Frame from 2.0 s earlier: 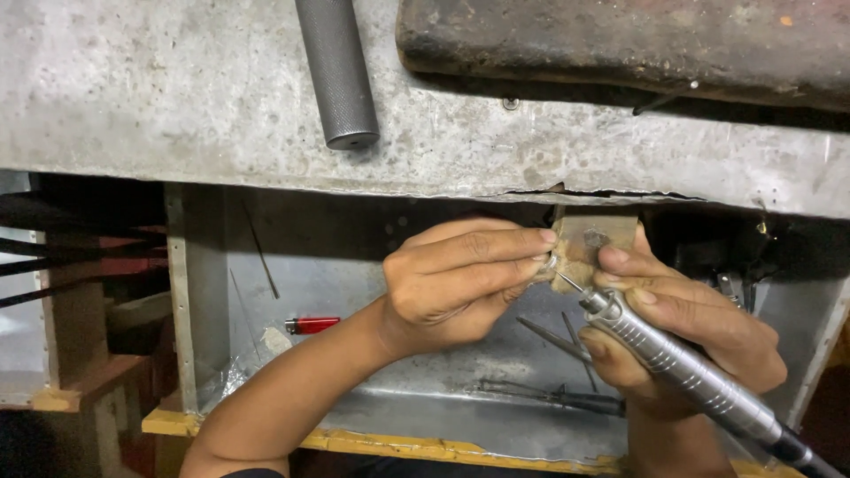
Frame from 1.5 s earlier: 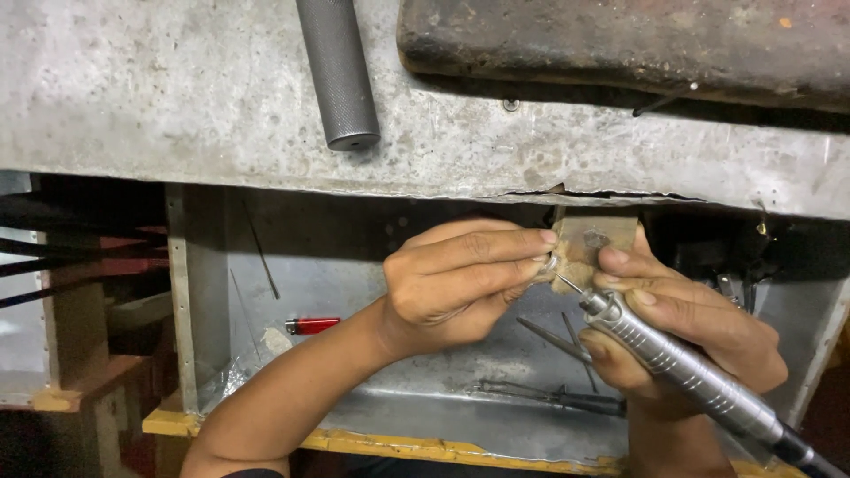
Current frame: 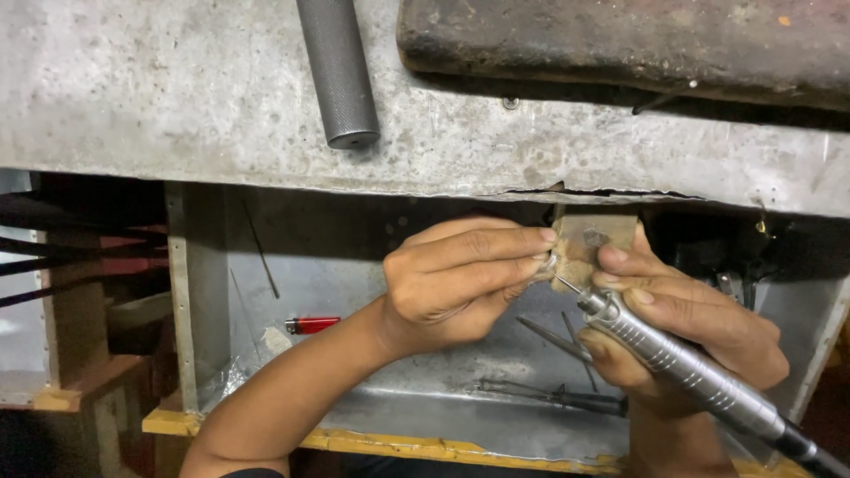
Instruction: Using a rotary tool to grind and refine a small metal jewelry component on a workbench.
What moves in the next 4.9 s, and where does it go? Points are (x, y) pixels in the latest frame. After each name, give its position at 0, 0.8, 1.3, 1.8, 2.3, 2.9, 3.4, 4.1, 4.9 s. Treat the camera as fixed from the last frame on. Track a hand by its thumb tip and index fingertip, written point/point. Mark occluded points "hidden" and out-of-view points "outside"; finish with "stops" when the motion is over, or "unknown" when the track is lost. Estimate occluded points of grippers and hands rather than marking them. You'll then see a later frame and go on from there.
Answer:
small silver ring: (549, 263) (548, 263) (549, 263) (530, 249) (544, 255) (548, 260) stops
left hand: (544, 273)/(541, 264) (542, 274)/(541, 264) (542, 276)/(541, 263) (544, 273)/(522, 264) (549, 281)/(538, 259) (545, 277)/(541, 264) stops
right hand: (588, 339)/(637, 297) (586, 339)/(636, 296) (583, 338)/(638, 296) (605, 343)/(650, 299) (607, 339)/(652, 294) (597, 343)/(642, 298) stops

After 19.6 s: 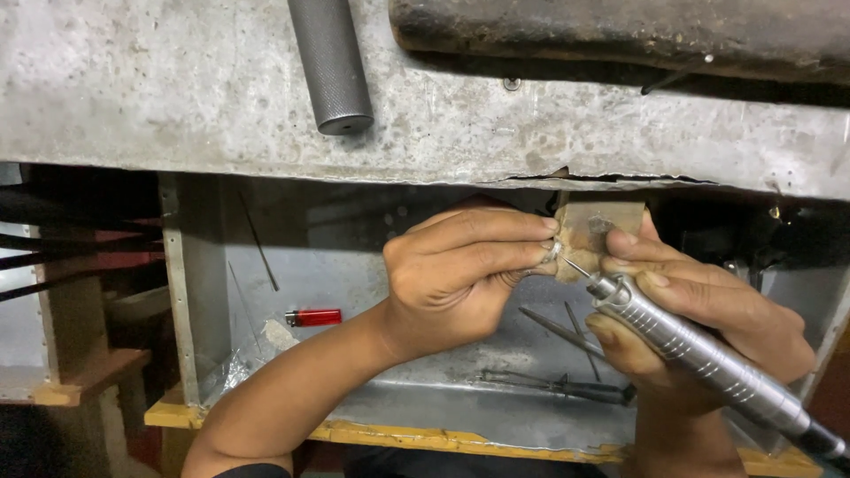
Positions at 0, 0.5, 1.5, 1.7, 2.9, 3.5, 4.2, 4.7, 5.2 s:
silver rotary tool handpiece: (695, 355) (695, 355) (694, 355) (694, 355) (696, 354) (697, 353) (698, 353) (698, 353) (714, 347)
left hand: (549, 256)/(546, 256) (550, 256)/(546, 253) (551, 258)/(547, 255) (550, 258)/(546, 255) (548, 258)/(545, 255) (549, 258)/(544, 255) (551, 257)/(544, 255) (550, 259)/(545, 255) (557, 274)/(550, 262)
right hand: (593, 322)/(650, 281) (592, 326)/(650, 281) (594, 328)/(652, 284) (591, 329)/(647, 283) (592, 331)/(649, 284) (589, 332)/(648, 284) (592, 331)/(643, 280) (589, 328)/(647, 282) (617, 328)/(665, 276)

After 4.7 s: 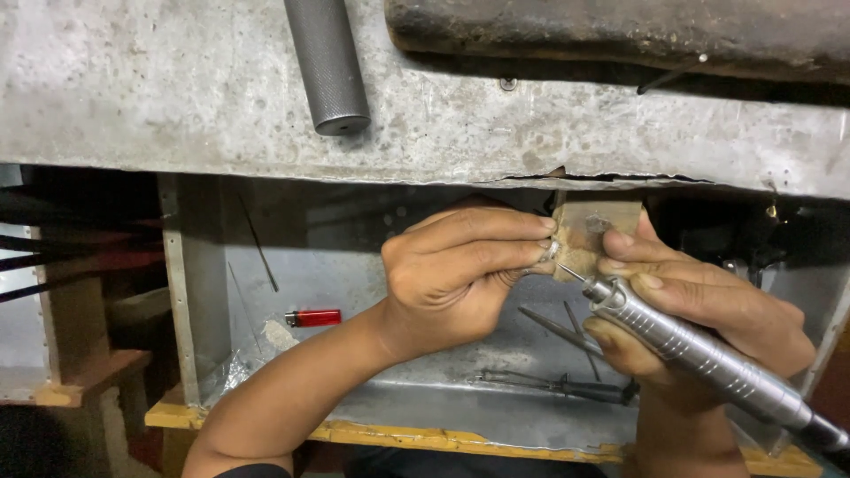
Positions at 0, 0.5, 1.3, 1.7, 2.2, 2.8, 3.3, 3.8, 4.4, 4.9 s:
small silver ring: (552, 248) (554, 254) (508, 263) (494, 269) (550, 251) (543, 242) (545, 246) (546, 251) stops
silver rotary tool handpiece: (696, 351) (712, 344) (717, 346) (723, 355) (715, 359) (689, 352) stops
left hand: (548, 257)/(543, 254) (555, 272)/(547, 260) (516, 288)/(501, 263) (503, 298)/(503, 271) (554, 270)/(553, 252) (556, 263)/(545, 249) (556, 268)/(548, 248) (556, 272)/(552, 262) (557, 273)/(557, 256) (556, 273)/(554, 251)
right hand: (587, 327)/(644, 280) (615, 326)/(662, 274) (630, 316)/(665, 277) (628, 319)/(669, 284) (623, 328)/(665, 281) (606, 326)/(652, 277) (613, 326)/(657, 274) stops

